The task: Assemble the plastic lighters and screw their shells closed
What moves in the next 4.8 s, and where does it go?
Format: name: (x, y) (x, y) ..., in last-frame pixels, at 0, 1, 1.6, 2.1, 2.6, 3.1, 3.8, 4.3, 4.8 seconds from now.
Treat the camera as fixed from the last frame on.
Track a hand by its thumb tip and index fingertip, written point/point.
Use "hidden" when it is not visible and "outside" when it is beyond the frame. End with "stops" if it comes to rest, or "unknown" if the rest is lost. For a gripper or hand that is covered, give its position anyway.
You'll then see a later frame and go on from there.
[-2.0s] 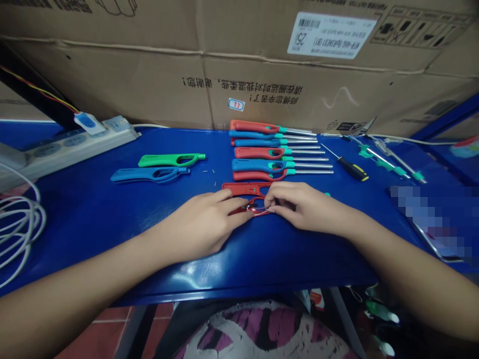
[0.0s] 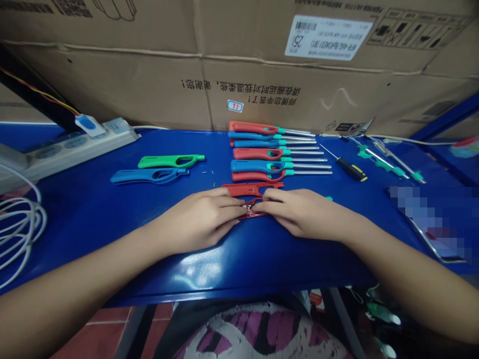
open red lighter shell with metal tube: (249, 210) (250, 211) (255, 208) (260, 206) (258, 207) (256, 209) (254, 210) stops
teal plastic trigger: hidden hidden hidden hidden (372, 150) (267, 195) (263, 204) (262, 207) (258, 208)
left hand: (240, 221)/(253, 215) (243, 220)/(253, 211) (240, 219)/(254, 207) (241, 222)/(257, 212) (238, 221)/(260, 214) (238, 217)/(254, 204) (246, 221)/(257, 215) (246, 220)/(257, 218) (246, 218)/(254, 208)
right hand: (273, 214)/(254, 211) (265, 206)/(260, 208) (289, 172)/(284, 174) (365, 163)/(365, 160) (361, 152)/(368, 153) (280, 199)/(278, 203) (275, 207)/(273, 208) (274, 208)/(273, 212) (271, 210)/(272, 214)

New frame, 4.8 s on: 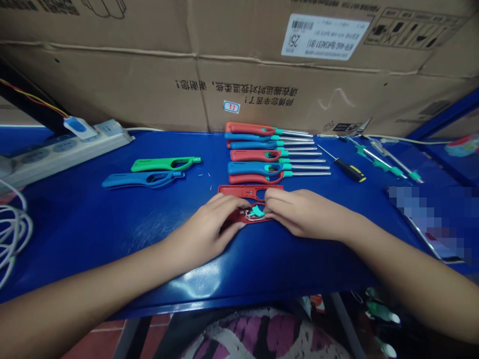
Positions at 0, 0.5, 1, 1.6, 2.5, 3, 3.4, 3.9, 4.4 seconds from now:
left hand: (244, 222)/(252, 211) (245, 222)/(256, 208) (245, 225)/(255, 209) (245, 224)/(256, 211) (246, 226)/(252, 220) (245, 226)/(253, 223) (245, 226)/(258, 221) stops
right hand: (270, 213)/(271, 217) (269, 217)/(267, 219) (265, 216)/(266, 221) (265, 225)/(268, 216) (259, 221)/(254, 215) (260, 223)/(258, 221) (265, 213)/(270, 209) (272, 216)/(266, 216) (277, 220)/(274, 222)

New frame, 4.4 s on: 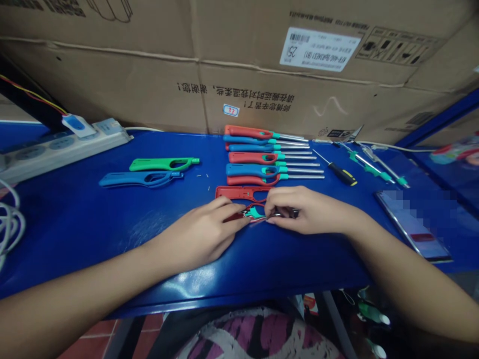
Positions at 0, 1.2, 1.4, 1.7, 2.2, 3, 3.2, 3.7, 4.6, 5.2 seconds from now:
clear plastic gas tank: (369, 154) hidden hidden (366, 155) (343, 135) (241, 194) (243, 201) (230, 210) stops
left hand: (238, 229)/(255, 221) (235, 226)/(257, 220) (235, 225)/(257, 220) (237, 225)/(256, 220) (246, 227)/(254, 207) (248, 202)/(239, 204) (250, 212)/(242, 211) (245, 213)/(244, 209) (245, 218)/(247, 211) (244, 218)/(248, 210)
right hand: (272, 221)/(270, 223) (362, 156)/(370, 147) (360, 158)/(369, 155) (353, 160)/(360, 157) (339, 142)/(339, 145) (257, 224)/(254, 221) (261, 223)/(261, 224) (257, 217)/(255, 215) (255, 212)/(256, 214) (255, 213)/(254, 213)

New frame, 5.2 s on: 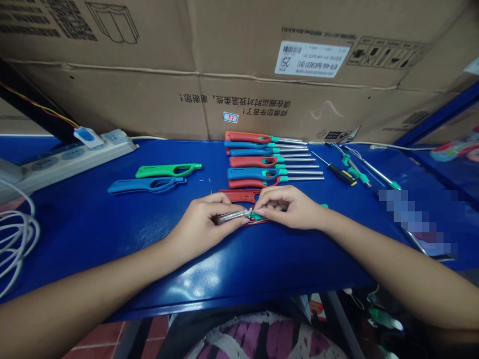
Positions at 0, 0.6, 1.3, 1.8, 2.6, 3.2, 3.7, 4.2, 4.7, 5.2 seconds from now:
open red lighter shell with metal tube: (251, 220) (251, 220) (251, 220) (251, 220) (251, 220) (251, 220) (251, 220) (251, 220) (251, 220) (237, 220)
left hand: (246, 220)/(250, 212) (248, 220)/(251, 215) (249, 219)/(252, 218) (246, 218)/(248, 211) (249, 218)/(248, 213) (248, 218)/(247, 213) (247, 215)/(247, 210) (241, 218)/(245, 212) (231, 226)/(232, 220) (229, 218)/(233, 220)
right hand: (257, 215)/(255, 215) (255, 212)/(255, 216) (253, 213)/(254, 216) (257, 206)/(260, 208) (256, 205)/(262, 208) (254, 205)/(258, 209) (255, 203)/(258, 207) (255, 199)/(256, 203) (257, 199)/(255, 201) (259, 226)/(244, 217)

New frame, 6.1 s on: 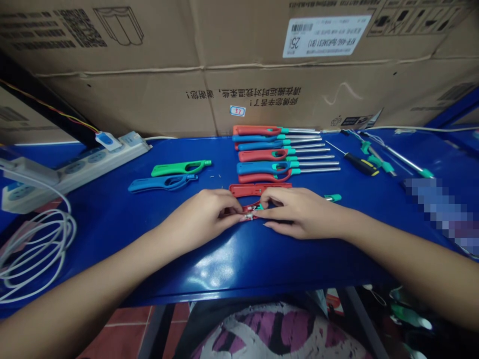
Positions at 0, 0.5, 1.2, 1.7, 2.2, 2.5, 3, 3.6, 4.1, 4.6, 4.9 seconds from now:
clear plastic gas tank: (241, 215) (242, 214) (242, 214) (243, 215) (243, 213) (244, 213) (242, 213) (241, 209) (245, 210) (237, 215) (237, 226)
left hand: (245, 217)/(246, 217) (245, 216)/(247, 215) (246, 216)/(247, 215) (248, 218)/(250, 216) (248, 216)/(251, 214) (247, 216)/(251, 216) (246, 217)/(250, 217) (247, 212)/(251, 208) (248, 212)/(253, 208) (241, 218)/(243, 217) (237, 228)/(241, 224)
right hand: (269, 224)/(255, 216) (269, 217)/(253, 215) (272, 218)/(256, 215) (272, 218)/(259, 216) (272, 223)/(252, 212) (269, 229)/(250, 215) (270, 220)/(254, 205) (269, 215)/(258, 206) (262, 209)/(264, 208) (263, 216)/(263, 216) (266, 220)/(267, 218)

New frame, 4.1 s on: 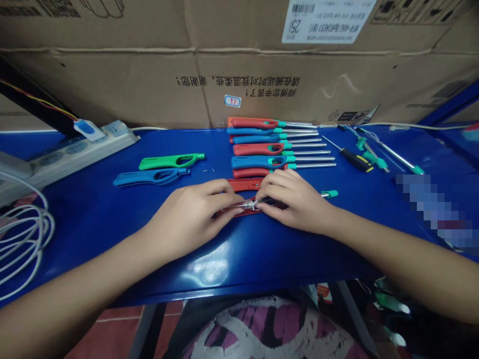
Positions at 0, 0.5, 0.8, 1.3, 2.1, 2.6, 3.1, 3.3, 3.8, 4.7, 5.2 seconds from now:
open red lighter shell with metal tube: (249, 208) (244, 207) (244, 207) (242, 208) (254, 215) (256, 217) (258, 217) (258, 217) (257, 218) (255, 212) (253, 210)
teal plastic trigger: (258, 204) (258, 204) (258, 204) (248, 204) (263, 212) hidden hidden hidden hidden (265, 206) (279, 190)
clear plastic gas tank: (239, 206) (230, 212) (230, 222) (232, 226) (250, 241) stops
left hand: (243, 209)/(248, 204) (235, 215)/(237, 213) (231, 225)/(234, 220) (241, 216)/(242, 208) (255, 226)/(255, 216) (256, 228)/(255, 222) (256, 229)/(255, 222) (256, 229)/(254, 221) (255, 230)/(253, 223) (249, 222)/(259, 209) (243, 219)/(255, 206)
right hand: (257, 205)/(258, 204) (257, 212)/(258, 212) (261, 216)/(262, 214) (259, 208)/(257, 206) (265, 214)/(266, 212) (267, 217)/(267, 216) (269, 218)/(268, 218) (271, 216)/(266, 217) (270, 215)/(265, 218) (270, 210)/(269, 202) (277, 196)/(278, 188)

